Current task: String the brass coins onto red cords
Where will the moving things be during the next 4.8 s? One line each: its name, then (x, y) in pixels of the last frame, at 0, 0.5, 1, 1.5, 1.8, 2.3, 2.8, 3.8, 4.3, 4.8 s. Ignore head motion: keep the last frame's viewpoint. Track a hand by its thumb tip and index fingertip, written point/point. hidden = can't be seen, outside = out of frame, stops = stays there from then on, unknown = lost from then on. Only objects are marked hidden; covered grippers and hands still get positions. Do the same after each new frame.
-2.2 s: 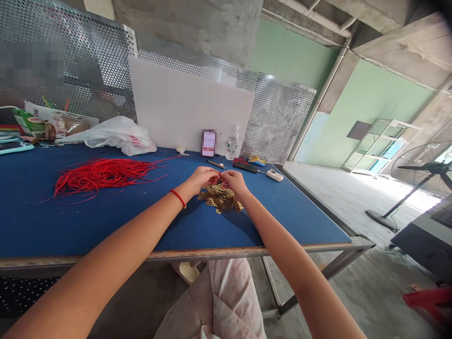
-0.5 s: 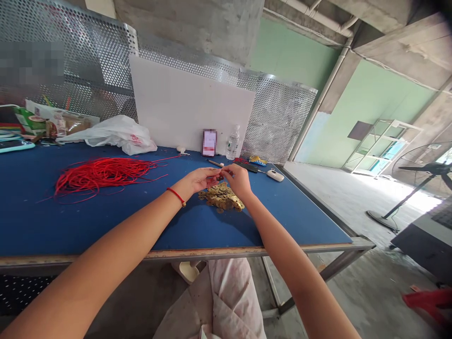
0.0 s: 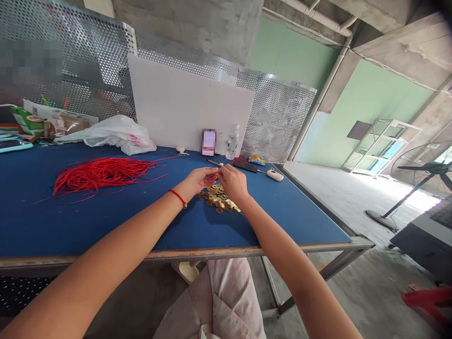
left hand: (219, 171)/(216, 170) (222, 172)/(218, 171) (221, 173)/(219, 170) (222, 174)/(220, 172) (219, 176)/(219, 174) (217, 177)/(219, 176) (220, 178)/(220, 177) (221, 179)/(219, 181) (223, 177)/(218, 179) (222, 175)/(217, 175)

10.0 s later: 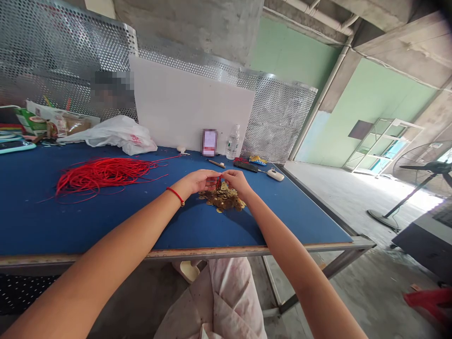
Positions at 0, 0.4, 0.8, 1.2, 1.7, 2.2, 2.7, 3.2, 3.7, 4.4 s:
left hand: (223, 175)/(220, 176) (223, 175)/(221, 176) (218, 176)/(218, 174) (220, 177)/(217, 173) (222, 175)/(218, 170) (225, 175)/(219, 170) (220, 172)/(216, 167) stops

